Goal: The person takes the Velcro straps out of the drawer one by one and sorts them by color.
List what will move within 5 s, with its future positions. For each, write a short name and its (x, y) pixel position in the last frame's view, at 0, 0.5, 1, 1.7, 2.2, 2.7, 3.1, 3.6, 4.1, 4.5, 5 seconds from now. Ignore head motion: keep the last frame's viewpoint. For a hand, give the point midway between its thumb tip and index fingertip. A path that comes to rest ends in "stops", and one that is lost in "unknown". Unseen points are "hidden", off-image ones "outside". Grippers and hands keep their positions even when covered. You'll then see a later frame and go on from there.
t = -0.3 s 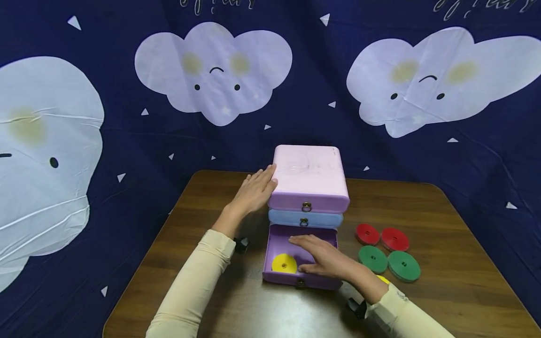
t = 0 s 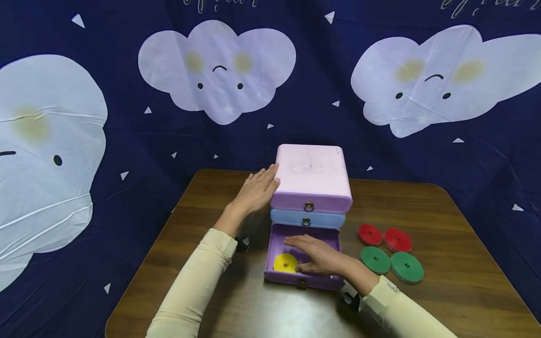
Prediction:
yellow Velcro strap roll: (286, 264) (286, 264) (287, 268) (293, 262) (319, 252) (375, 263) (419, 289) (428, 304) (424, 301) stops
right hand: (291, 256) (286, 264) (285, 271) (291, 263) (319, 254) (375, 265) (417, 290) (425, 303) (422, 300) (415, 289) (369, 285)

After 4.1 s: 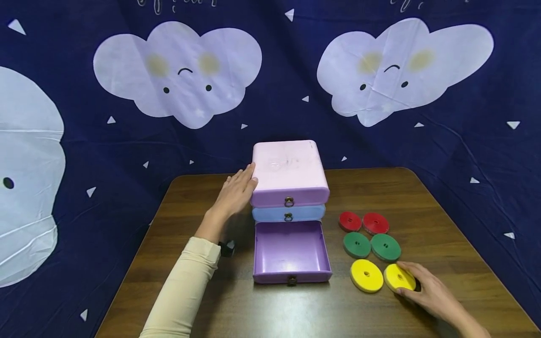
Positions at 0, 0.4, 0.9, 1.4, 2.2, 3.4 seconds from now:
purple plastic drawer: (291, 253) (291, 253) (291, 253) (291, 253) (290, 249) (289, 230)
right hand: (397, 277) (390, 268) (348, 270) (304, 288) (287, 278) (286, 239)

